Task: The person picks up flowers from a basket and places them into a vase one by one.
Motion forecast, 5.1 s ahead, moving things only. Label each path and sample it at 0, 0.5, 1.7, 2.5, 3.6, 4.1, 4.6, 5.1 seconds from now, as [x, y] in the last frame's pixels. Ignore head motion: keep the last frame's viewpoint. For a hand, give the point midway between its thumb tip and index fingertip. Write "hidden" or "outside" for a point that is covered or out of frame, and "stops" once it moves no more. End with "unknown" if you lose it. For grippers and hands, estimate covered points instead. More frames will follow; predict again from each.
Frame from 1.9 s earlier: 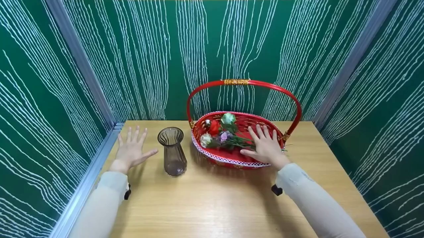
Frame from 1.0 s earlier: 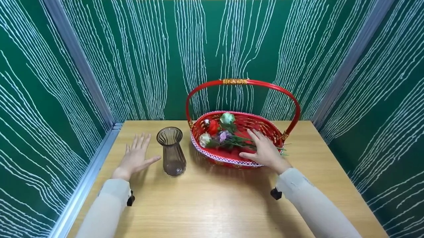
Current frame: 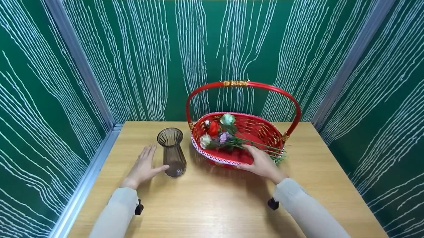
smoky ribbed glass vase: [173, 153] [173, 153] [172, 152] [173, 153] [191, 167] [201, 173] [208, 178] [210, 180]
left hand: [170, 154] [172, 154] [181, 155] [182, 156] [199, 168] [210, 174] [217, 178] [218, 181]
right hand: [248, 154] [245, 159] [245, 165] stops

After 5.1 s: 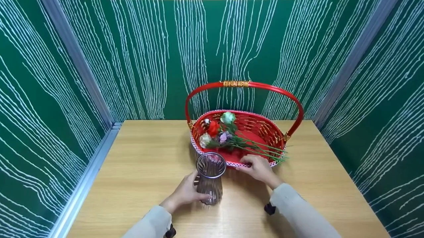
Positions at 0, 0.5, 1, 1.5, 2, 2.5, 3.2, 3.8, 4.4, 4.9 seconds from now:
right hand: [246, 165] [246, 164] [246, 157] [251, 144] [253, 137] [258, 136] [261, 139] [261, 141] [262, 139] [263, 138]

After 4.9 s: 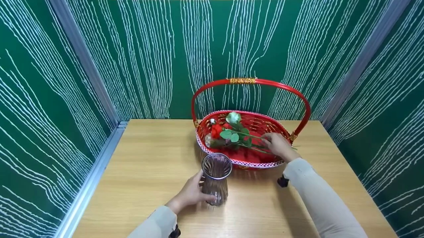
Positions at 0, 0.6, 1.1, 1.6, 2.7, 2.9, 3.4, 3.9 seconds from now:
red rose: [238, 134] [239, 130] [237, 129] [235, 129] [241, 124] [249, 122] [263, 118] [279, 122]
right hand: [269, 138] [269, 138] [267, 138] [263, 142] [253, 149] [253, 149] [256, 144] [260, 137]

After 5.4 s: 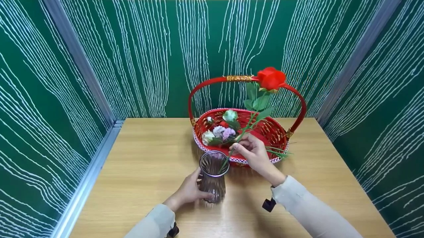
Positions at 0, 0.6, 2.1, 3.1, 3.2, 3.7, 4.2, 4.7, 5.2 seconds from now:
red rose: [252, 120] [236, 121] [210, 150] stops
right hand: [242, 143] [237, 141] [229, 155] [245, 149] [247, 147] [257, 142] [265, 140] [270, 137] [268, 134]

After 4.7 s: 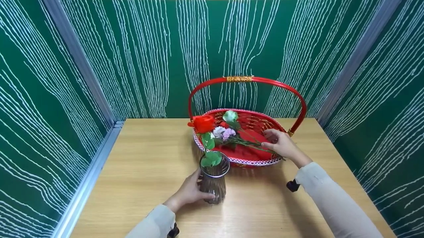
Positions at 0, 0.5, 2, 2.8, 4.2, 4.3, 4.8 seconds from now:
right hand: [270, 137] [268, 135] [266, 143] [266, 130] [264, 135] [263, 135] [260, 137]

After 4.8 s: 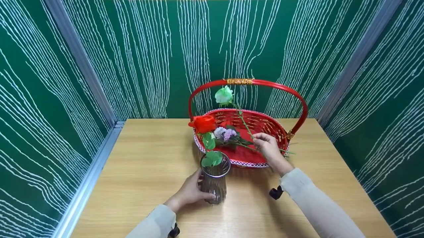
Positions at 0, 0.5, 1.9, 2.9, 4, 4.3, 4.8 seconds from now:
pale green rose: [244, 122] [252, 128] [264, 134] [277, 124] [261, 123] [250, 126] [238, 130]
right hand: [261, 137] [259, 143] [260, 148] [271, 135] [255, 135] [246, 140] [240, 143]

